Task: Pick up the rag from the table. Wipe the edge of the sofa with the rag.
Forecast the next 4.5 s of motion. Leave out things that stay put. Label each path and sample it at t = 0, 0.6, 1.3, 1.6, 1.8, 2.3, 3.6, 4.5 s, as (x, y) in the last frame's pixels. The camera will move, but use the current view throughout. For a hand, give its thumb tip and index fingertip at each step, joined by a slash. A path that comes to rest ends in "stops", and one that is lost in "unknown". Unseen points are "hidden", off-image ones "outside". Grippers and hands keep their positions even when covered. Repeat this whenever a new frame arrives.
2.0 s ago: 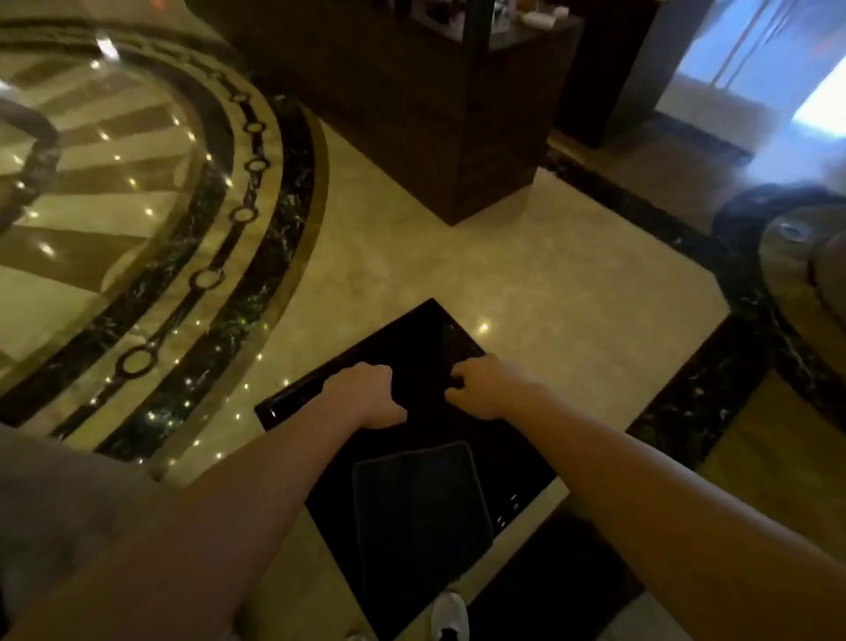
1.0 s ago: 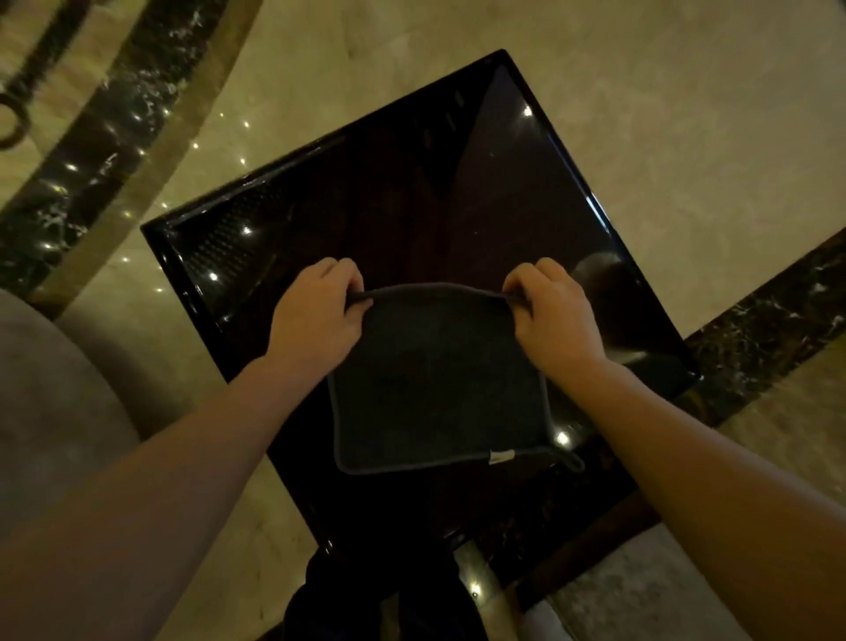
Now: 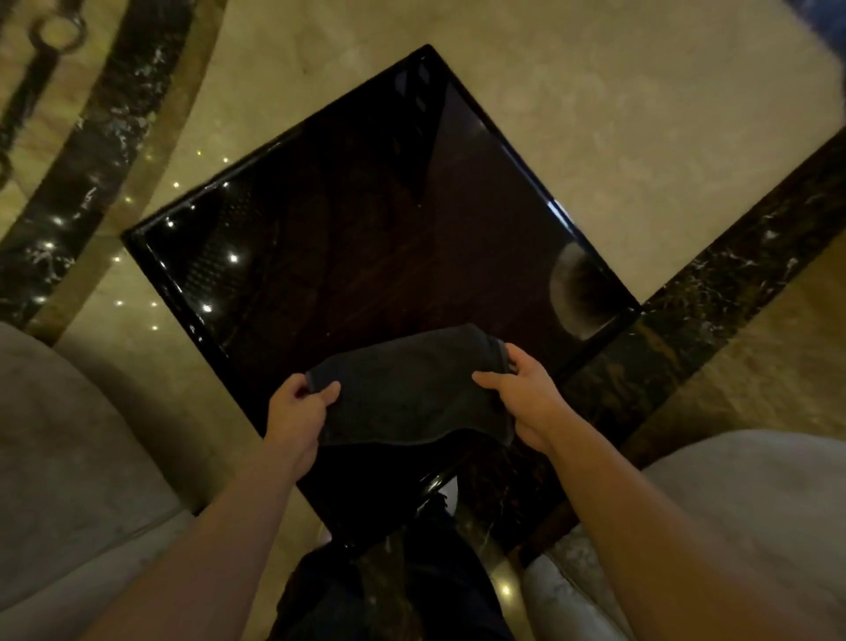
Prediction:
dark grey rag: (410, 389) outside hidden outside outside outside outside outside
left hand: (337, 384)/(334, 384) (416, 501)/(393, 480) unknown
right hand: (473, 373)/(479, 348) outside/(743, 570) unknown

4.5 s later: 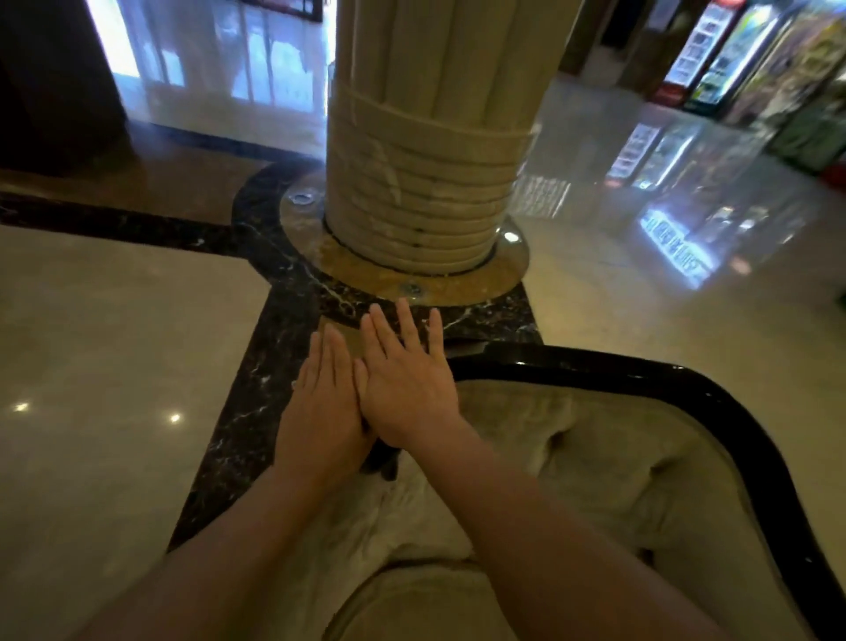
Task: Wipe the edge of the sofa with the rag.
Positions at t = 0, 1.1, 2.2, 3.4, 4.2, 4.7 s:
dark grey rag: (377, 443) (702, 441) outside outside outside outside
left hand: (383, 400)/(338, 334) (733, 428)/(755, 375) outside outside outside outside
right hand: (356, 354)/(367, 313) (768, 406)/(753, 395) outside outside outside outside

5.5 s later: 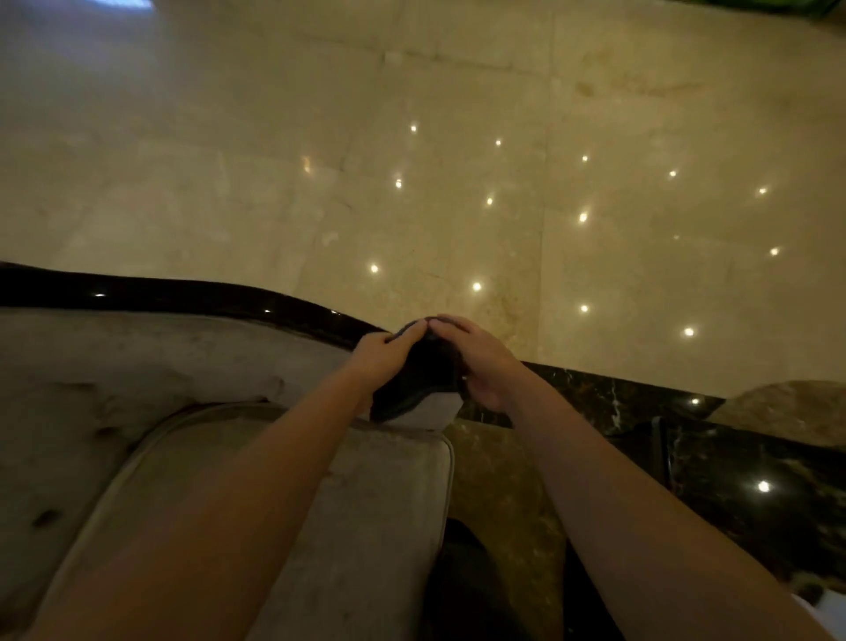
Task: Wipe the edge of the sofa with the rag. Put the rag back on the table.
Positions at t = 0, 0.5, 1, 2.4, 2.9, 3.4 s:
dark grey rag: (423, 370) outside outside outside outside hidden
left hand: (425, 320)/(420, 350) outside outside outside outside unknown
right hand: (430, 323)/(427, 324) outside outside outside outside unknown

